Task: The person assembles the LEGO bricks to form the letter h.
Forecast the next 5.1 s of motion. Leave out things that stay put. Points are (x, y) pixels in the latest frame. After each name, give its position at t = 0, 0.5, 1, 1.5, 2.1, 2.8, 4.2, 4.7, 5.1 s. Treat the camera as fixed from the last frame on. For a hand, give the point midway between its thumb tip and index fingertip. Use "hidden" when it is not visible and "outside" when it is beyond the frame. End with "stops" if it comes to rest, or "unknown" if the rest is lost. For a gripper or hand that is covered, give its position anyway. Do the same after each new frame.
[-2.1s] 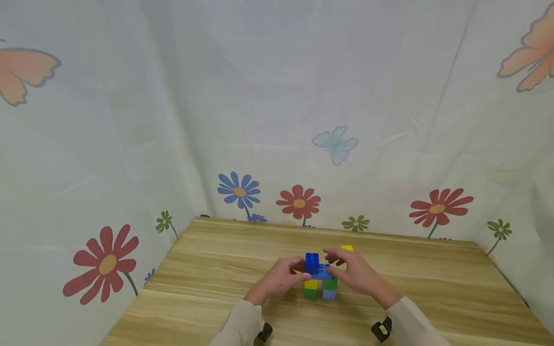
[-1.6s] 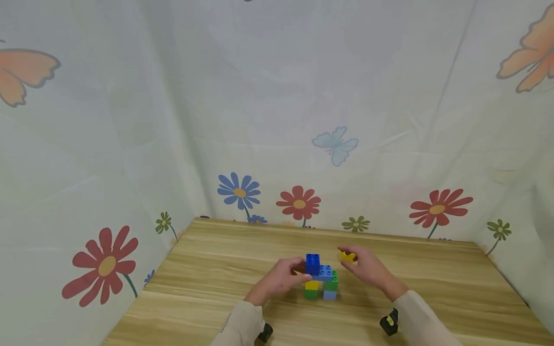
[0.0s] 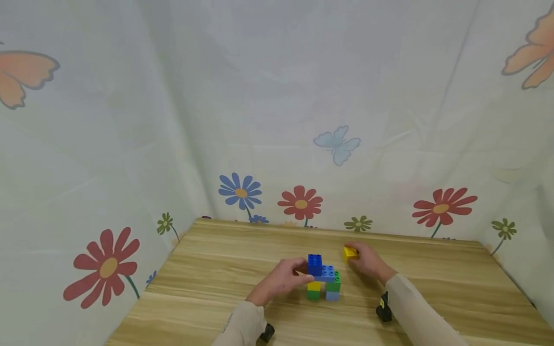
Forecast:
yellow square LEGO brick: (350, 253) (350, 256) (349, 259) (344, 257) (339, 251) (328, 250) (315, 254) stops
right hand: (340, 251) (341, 254) (339, 256) (334, 254) (328, 248) (318, 246) (306, 252) stops

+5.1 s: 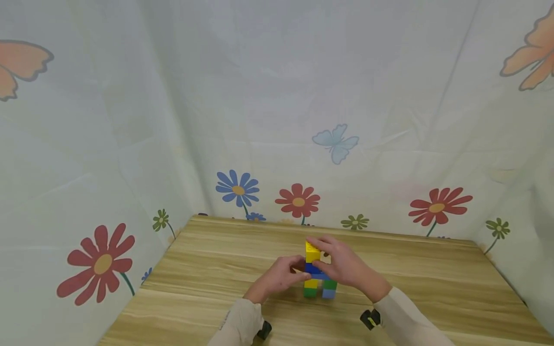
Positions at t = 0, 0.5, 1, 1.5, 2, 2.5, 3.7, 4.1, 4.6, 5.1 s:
yellow square LEGO brick: (313, 252) (313, 251) (313, 251) (312, 252) (314, 252) (314, 252) (313, 251) (315, 250) (315, 242) (314, 236)
right hand: (303, 250) (303, 250) (303, 250) (303, 250) (303, 250) (303, 250) (322, 269) stops

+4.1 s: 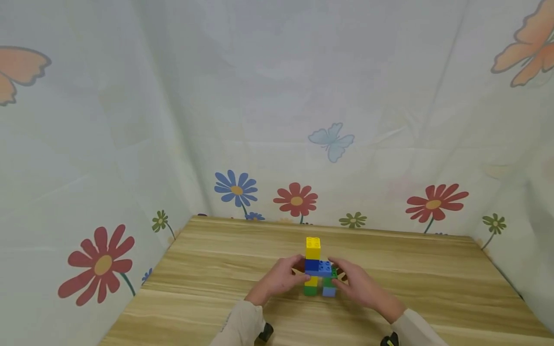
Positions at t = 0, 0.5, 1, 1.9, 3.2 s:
yellow square LEGO brick: (313, 248) (313, 240) (312, 234) (310, 233) (312, 240)

